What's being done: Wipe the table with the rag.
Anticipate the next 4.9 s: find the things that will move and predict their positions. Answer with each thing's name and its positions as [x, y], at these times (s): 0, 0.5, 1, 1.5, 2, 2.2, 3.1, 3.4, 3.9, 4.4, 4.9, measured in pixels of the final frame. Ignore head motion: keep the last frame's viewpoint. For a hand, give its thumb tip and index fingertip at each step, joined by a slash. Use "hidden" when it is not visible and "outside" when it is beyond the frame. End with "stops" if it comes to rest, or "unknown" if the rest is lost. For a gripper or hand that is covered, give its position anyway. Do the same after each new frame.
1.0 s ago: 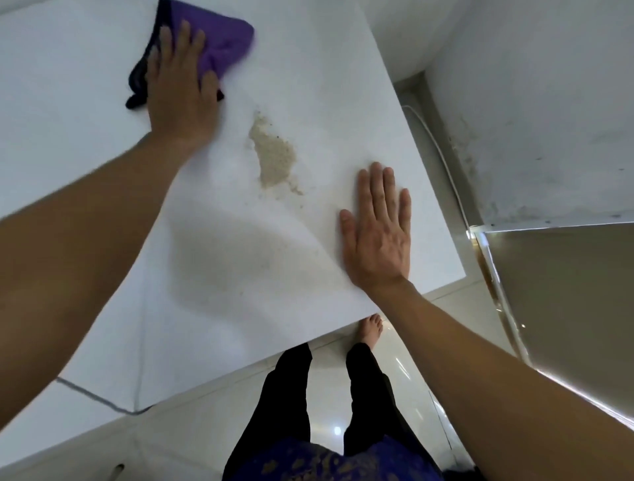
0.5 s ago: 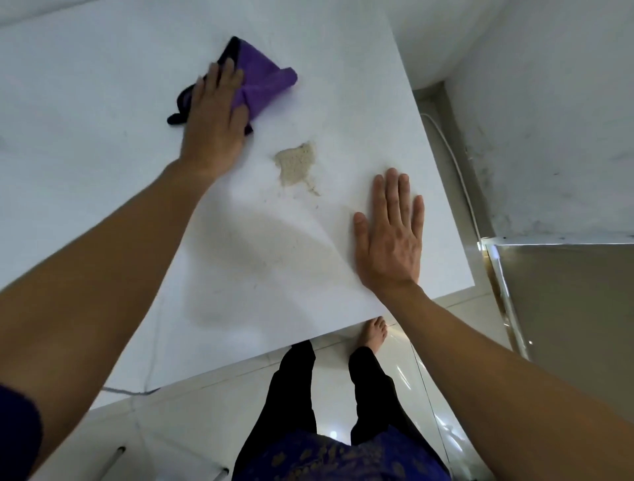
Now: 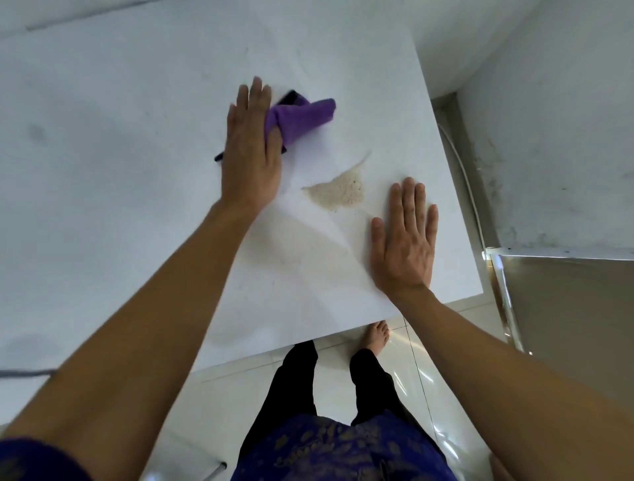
purple rag with black trim: [277, 124] [276, 179] [304, 195] [441, 175] [498, 156] [454, 157] [516, 208] [404, 244] [426, 229] [330, 298] [268, 309]
small pile of beige sand: [338, 190] [345, 194] [354, 187] hidden hidden hidden hidden hidden hidden hidden hidden
left hand: [273, 125]/[264, 93] [293, 182]/[267, 161] [328, 187]/[303, 159] [474, 170]/[456, 141] [502, 153]/[490, 136] [452, 157]/[423, 129] [430, 210]/[428, 198] [320, 261]/[309, 237] [302, 283]/[292, 250] [183, 386]/[174, 356] [102, 418]/[80, 388]
right hand: [381, 218]/[405, 186] [384, 218]/[403, 186] [476, 238]/[462, 243] [479, 257]/[477, 279] [473, 258]/[472, 277] [477, 257]/[472, 276] [517, 203]/[522, 196] [388, 276]/[385, 235] [409, 257]/[405, 210] [329, 324]/[313, 283] [245, 326]/[244, 289]

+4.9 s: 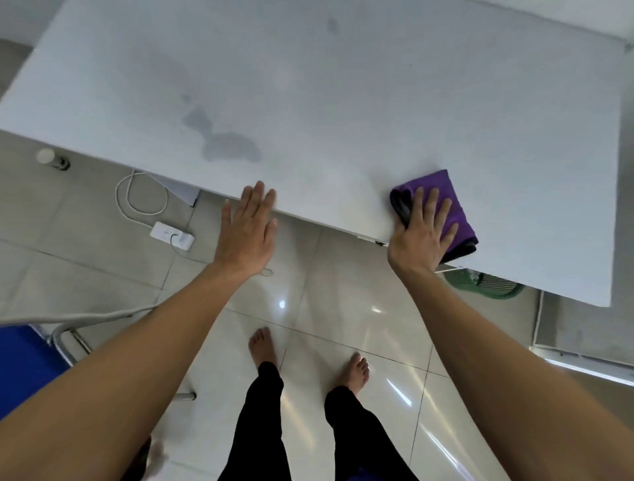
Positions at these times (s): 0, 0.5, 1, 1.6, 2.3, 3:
purple rag with black trim: [435, 214] [226, 190] [294, 56] outside outside outside
left hand: [270, 218]/[268, 188] [211, 185]/[210, 173] [253, 16]/[272, 35] outside outside outside
right hand: [403, 220]/[426, 190] [233, 177]/[229, 183] outside [429, 0]/outside outside outside

